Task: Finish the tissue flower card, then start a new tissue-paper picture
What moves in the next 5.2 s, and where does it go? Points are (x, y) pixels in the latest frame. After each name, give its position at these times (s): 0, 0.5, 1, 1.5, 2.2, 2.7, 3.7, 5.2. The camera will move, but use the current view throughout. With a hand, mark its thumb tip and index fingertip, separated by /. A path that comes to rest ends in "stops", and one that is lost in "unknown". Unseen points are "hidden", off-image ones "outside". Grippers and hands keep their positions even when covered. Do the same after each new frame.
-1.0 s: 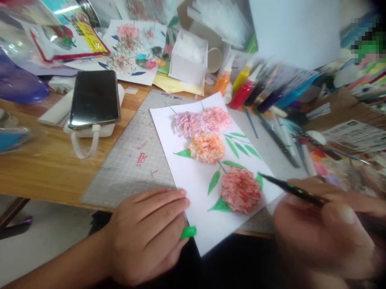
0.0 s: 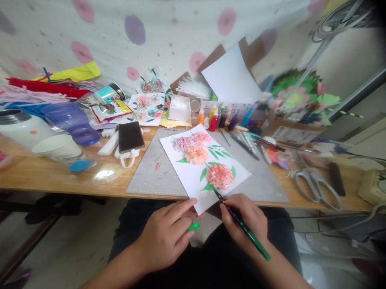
white card with tissue flowers: (204, 164) (202, 163) (202, 163) (202, 162) (203, 165) (204, 167) (201, 155) (198, 156)
black and green brush pen: (241, 225) (236, 222) (241, 225) (246, 222) (278, 213) (215, 220) (247, 173) (240, 174)
green pen cap: (194, 227) (192, 222) (192, 225) (192, 226) (162, 224) (167, 201) (187, 203) (187, 208)
left hand: (189, 228)/(192, 226) (186, 223)/(191, 220) (187, 225)/(192, 222) (186, 227)/(193, 224) (161, 224)/(169, 219) (164, 204)/(170, 201) (182, 203)/(187, 197) (180, 202)/(187, 200)
right hand: (224, 206)/(226, 207) (220, 205)/(220, 204) (223, 207)/(223, 206) (229, 203)/(229, 203) (259, 207)/(257, 194) (214, 213)/(204, 211) (227, 169)/(225, 168) (220, 174)/(218, 172)

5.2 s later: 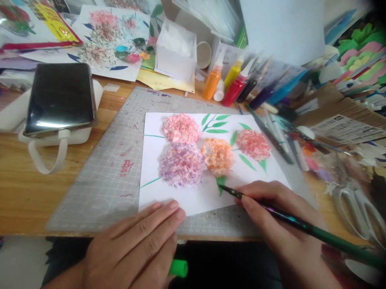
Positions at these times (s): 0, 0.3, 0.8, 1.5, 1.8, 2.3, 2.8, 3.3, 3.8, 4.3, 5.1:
white card with tissue flowers: (208, 162) (208, 162) (209, 162) (209, 162) (209, 162) (210, 162) (210, 162) (210, 162) (219, 165) (217, 165) (211, 206)
black and green brush pen: (302, 226) (302, 232) (300, 223) (298, 219) (298, 213) (303, 207) (307, 210) (306, 209) (377, 260) (280, 237) hidden
green pen cap: (178, 268) (178, 269) (178, 269) (178, 269) (177, 270) (176, 269) (176, 269) (176, 266) (158, 280) (155, 273) (104, 284)
left hand: (164, 253)/(179, 243) (169, 257)/(177, 247) (170, 257)/(175, 248) (162, 255)/(175, 248) (162, 259)/(174, 246) (165, 261)/(173, 245) (166, 264)/(172, 246) (165, 263)/(173, 244) (149, 277)/(167, 260) (143, 284)/(154, 270) outside/(123, 272)
right hand: (244, 199)/(243, 198) (252, 208)/(251, 213) (252, 203)/(252, 211) (251, 203)/(251, 208) (253, 198)/(252, 204) (254, 187)/(252, 189) (253, 183)/(252, 187) (252, 188)/(251, 194) (327, 222)/(330, 209) (264, 220)/(258, 199) outside

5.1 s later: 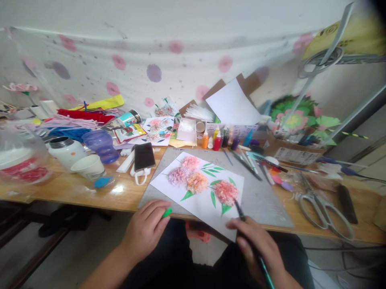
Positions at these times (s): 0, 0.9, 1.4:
white card with tissue flowers: (202, 189) (190, 195) (199, 188)
black and green brush pen: (255, 249) (196, 257) (242, 229)
green pen cap: (167, 213) (147, 223) (170, 202)
left hand: (166, 215)/(172, 212) (151, 228)/(159, 225) (172, 204)/(168, 216)
right hand: (242, 236)/(233, 222) (183, 251)/(184, 239) (229, 222)/(228, 212)

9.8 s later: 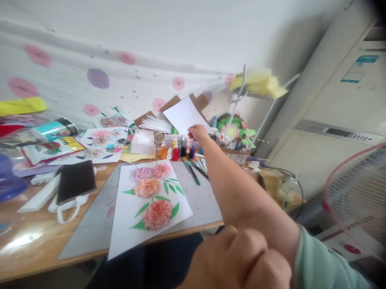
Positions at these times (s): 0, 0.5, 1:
left hand: (276, 265)/(285, 257) (265, 234)/(265, 237) (273, 245)/(257, 231)
right hand: (185, 130)/(187, 130) (189, 142)/(191, 140) unknown

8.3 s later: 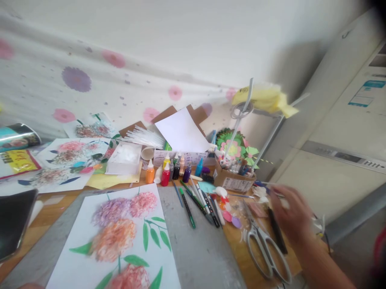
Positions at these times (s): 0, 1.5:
thin pale-handled paintbrush: (267, 186) (239, 140)
right hand: (270, 193)/(267, 190) (247, 134)/(246, 136)

